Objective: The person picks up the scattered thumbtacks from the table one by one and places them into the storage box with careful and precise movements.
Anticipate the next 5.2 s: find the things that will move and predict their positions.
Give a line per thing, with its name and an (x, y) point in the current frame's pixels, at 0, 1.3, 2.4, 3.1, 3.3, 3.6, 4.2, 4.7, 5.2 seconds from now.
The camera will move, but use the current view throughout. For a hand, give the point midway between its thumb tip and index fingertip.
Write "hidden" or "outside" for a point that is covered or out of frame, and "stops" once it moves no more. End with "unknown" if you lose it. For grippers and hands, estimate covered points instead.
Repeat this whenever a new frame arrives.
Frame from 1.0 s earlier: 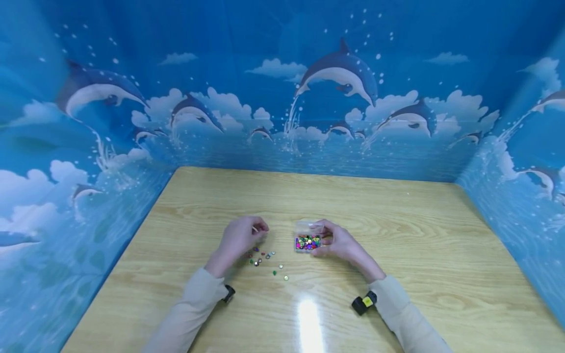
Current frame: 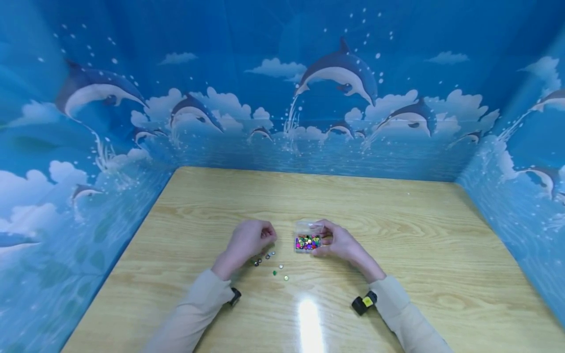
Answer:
left hand: (274, 240) (258, 245) (297, 239) (267, 237) (255, 245) (250, 252) (269, 243) (299, 239) (272, 234)

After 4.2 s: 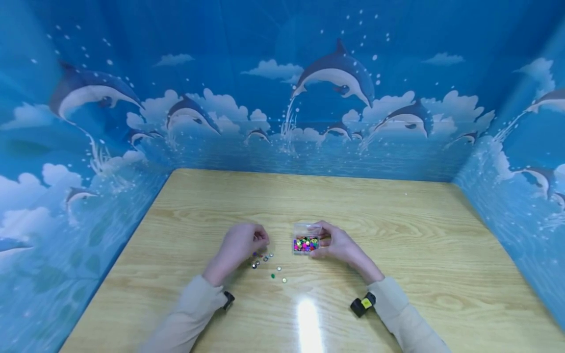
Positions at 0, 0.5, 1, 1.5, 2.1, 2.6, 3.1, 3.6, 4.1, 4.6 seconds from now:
purple thumbtack: (254, 255) (254, 255) (254, 255) (254, 255) (256, 253) (288, 237) hidden hidden hidden hidden
silver thumbtack: (266, 259) (266, 259) (266, 259) (266, 259) (266, 259) (266, 259) (266, 259) (266, 259) (268, 256) (281, 243)
left hand: (267, 245) (297, 241) (270, 235) (253, 255) (256, 254) (287, 241) (290, 237) (268, 258) (269, 256) (281, 245)

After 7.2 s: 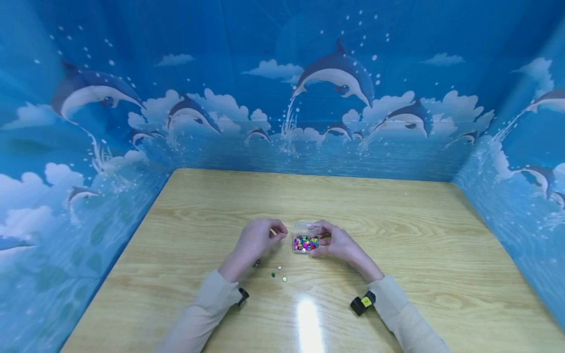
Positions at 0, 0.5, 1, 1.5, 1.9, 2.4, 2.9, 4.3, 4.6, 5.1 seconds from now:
pale gold thumbtack: hidden (258, 262) (258, 262) (258, 262) (258, 262) hidden hidden (276, 246) (291, 238) hidden
copper thumbtack: hidden (250, 258) (249, 258) (260, 255) (262, 253) (294, 238) hidden hidden hidden hidden
left hand: (284, 238) (251, 256) (249, 259) (258, 256) (262, 253) (293, 241) (288, 236) (275, 248) (291, 242) (291, 242)

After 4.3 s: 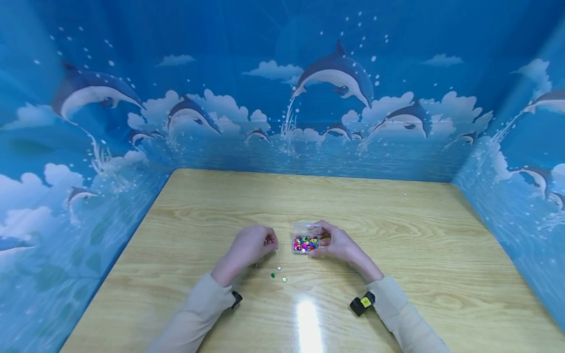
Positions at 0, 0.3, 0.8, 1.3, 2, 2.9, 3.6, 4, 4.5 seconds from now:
green thumbtack: (248, 265) (248, 265) (248, 265) (248, 265) (253, 261) (261, 257) (263, 253) (279, 238) hidden
pale gold thumbtack: (275, 246) (291, 238) hidden hidden hidden hidden hidden hidden hidden
left hand: (275, 248) (291, 242) (290, 242) (259, 260) (252, 263) (261, 257) (263, 253) (279, 241) (291, 236)

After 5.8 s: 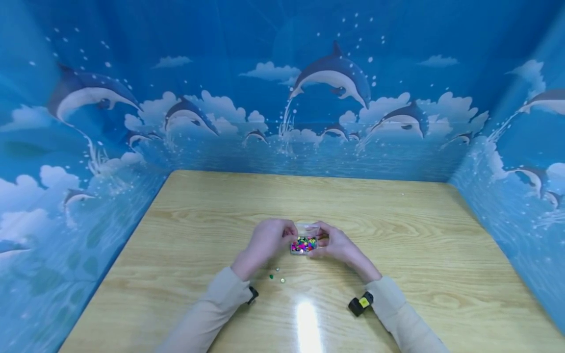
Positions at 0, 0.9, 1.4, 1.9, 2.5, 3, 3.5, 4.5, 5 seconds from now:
green thumbtack: (271, 277) (271, 277) (271, 277) (271, 277) (271, 277) (271, 277) (271, 277) (271, 276) (284, 252)
small silver thumbtack: (277, 269) (277, 269) (277, 269) (277, 269) (277, 269) (277, 267) (302, 237) hidden hidden
shiny silver thumbtack: hidden (258, 266) (262, 259) (295, 238) hidden hidden hidden hidden hidden
left hand: (295, 240) (259, 266) (264, 259) (295, 241) (277, 266) (280, 266) (301, 239) (270, 278) (285, 252)

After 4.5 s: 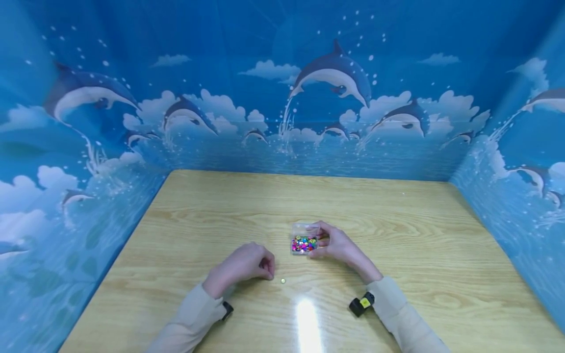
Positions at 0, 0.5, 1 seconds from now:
green thumbtack: (271, 277) (284, 252) hidden
left hand: (271, 278) (285, 252) (298, 243)

